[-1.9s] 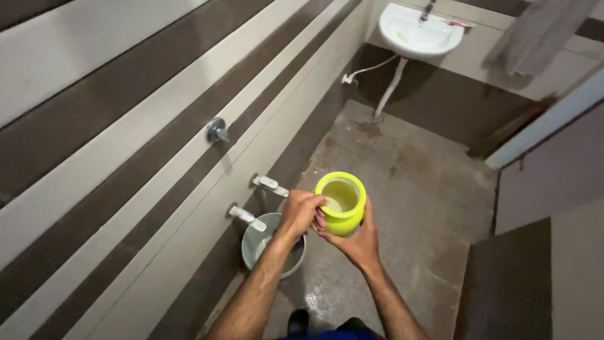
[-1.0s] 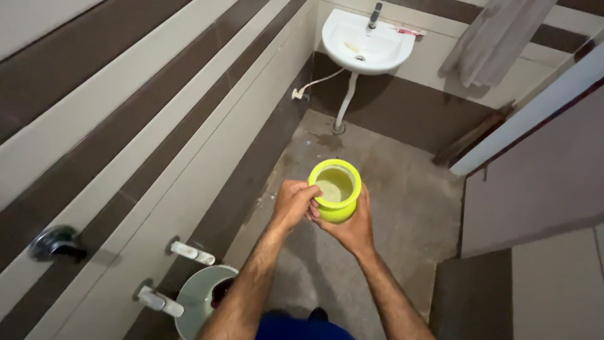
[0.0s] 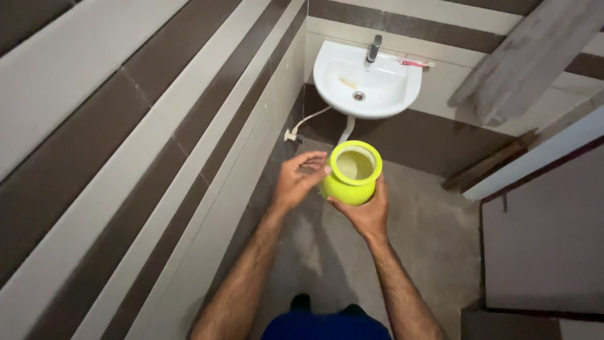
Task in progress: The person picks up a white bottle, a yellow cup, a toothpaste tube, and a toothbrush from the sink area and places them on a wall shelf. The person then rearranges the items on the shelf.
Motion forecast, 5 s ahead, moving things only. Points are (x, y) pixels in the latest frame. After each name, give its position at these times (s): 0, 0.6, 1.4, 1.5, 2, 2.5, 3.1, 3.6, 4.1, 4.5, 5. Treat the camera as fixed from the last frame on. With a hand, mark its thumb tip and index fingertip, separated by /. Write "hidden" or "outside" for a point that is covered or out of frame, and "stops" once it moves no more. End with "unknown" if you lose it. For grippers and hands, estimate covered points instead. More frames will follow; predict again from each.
yellow-green plastic cup: (353, 173) (352, 120) (352, 80) (350, 71) (335, 60) (338, 49) (336, 48) (340, 46) (340, 45) (341, 34) (341, 34)
left hand: (330, 171)/(326, 155) (336, 110)/(334, 121) (341, 68)/(341, 78) (338, 60)/(340, 70) (325, 45)/(327, 52) (331, 37)/(332, 45) (332, 36)/(331, 45) (338, 29)/(335, 38) (339, 30)/(328, 29) (343, 30)/(329, 22) (347, 33)/(341, 23)
right hand: (330, 198)/(365, 164) (341, 132)/(367, 98) (345, 85)/(367, 51) (342, 72)/(363, 40) (328, 59)/(353, 40) (337, 49)/(357, 33) (339, 48)/(351, 39) (342, 52)/(352, 44) (345, 61)/(355, 46) (344, 65)/(353, 49) (353, 50)/(357, 44)

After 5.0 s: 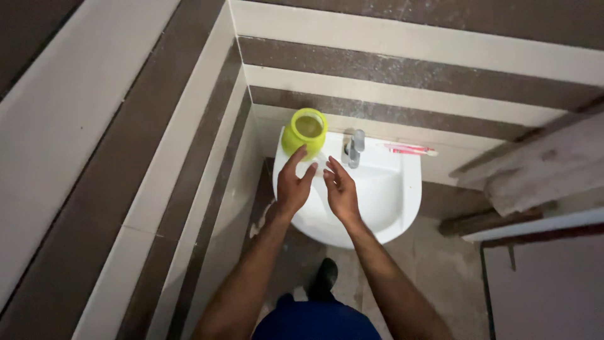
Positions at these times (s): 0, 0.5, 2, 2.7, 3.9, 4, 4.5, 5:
red toothpaste tube: (408, 150) (408, 150) (408, 150) (408, 150) (464, 172) (466, 174) (465, 174) (463, 169)
left hand: (314, 164)/(303, 145) (336, 183)/(328, 168) (408, 167)/(406, 159) (398, 150)/(398, 150) (395, 152)/(394, 141) (395, 153)/(393, 141) (398, 150)/(400, 147) (407, 149)/(408, 139)
right hand: (326, 173)/(330, 158) (348, 198)/(356, 182) (435, 192)/(434, 183) (436, 165)/(436, 163) (478, 184)/(479, 186) (480, 188)/(479, 188) (478, 187)/(479, 188) (478, 182)/(480, 182)

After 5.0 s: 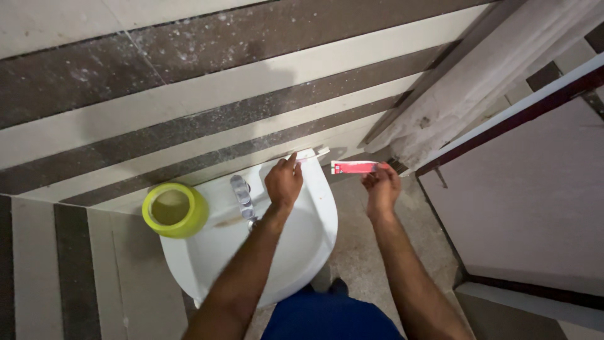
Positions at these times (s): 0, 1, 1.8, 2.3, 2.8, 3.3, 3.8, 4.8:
red toothpaste tube: (359, 167) (453, 213) outside outside outside outside outside outside
left hand: (299, 165)/(295, 154) (433, 203)/(426, 184) outside outside outside outside outside outside
right hand: (379, 166)/(382, 163) (462, 224)/(456, 213) outside outside outside outside outside outside

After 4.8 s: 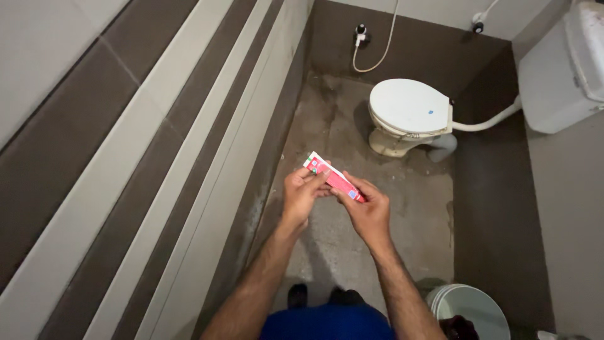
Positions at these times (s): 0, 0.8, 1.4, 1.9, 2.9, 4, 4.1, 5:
red toothpaste tube: (335, 178) (377, 100) (377, 62) (372, 0) outside outside outside outside
left hand: (325, 172)/(329, 164) (365, 92)/(369, 88) (375, 35)/(369, 34) outside outside outside outside outside
right hand: (334, 192)/(342, 172) (386, 111)/(389, 93) (393, 56)/(395, 48) (387, 5)/outside outside outside outside outside

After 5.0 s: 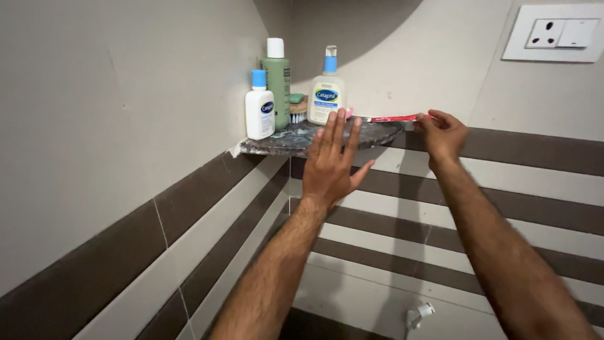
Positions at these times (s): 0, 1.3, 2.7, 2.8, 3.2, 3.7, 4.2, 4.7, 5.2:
red toothpaste tube: (396, 118) (381, 117) (379, 118) (379, 118) (379, 118) (379, 118) (379, 118) hidden hidden
left hand: (373, 161)/(356, 119) (371, 159)/(354, 118) (364, 196)/(347, 144) (366, 200)/(348, 150) (377, 232)/(352, 194) (423, 286)/(438, 273) outside unknown
right hand: (421, 118)/(428, 114) (415, 122)/(413, 113) (363, 210)/(366, 169) (367, 212)/(369, 173) (399, 238)/(398, 204) (445, 325)/(448, 285) outside unknown

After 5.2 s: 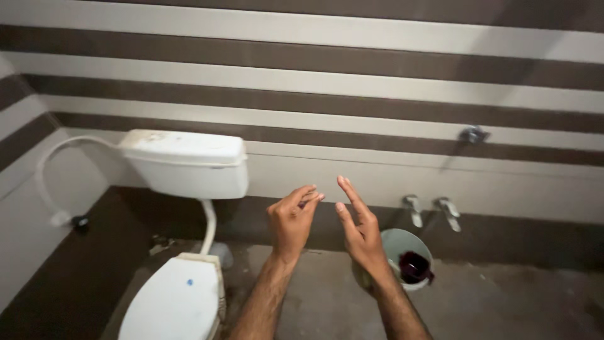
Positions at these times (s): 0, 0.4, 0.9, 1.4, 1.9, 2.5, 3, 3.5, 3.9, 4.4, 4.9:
left hand: (319, 194)/(312, 186) (402, 176)/(402, 162) (477, 175)/(484, 151) (581, 210)/(603, 187) outside outside outside outside outside outside outside
right hand: (338, 207)/(340, 180) (430, 201)/(438, 180) (506, 201)/(534, 186) outside outside outside outside outside outside outside outside

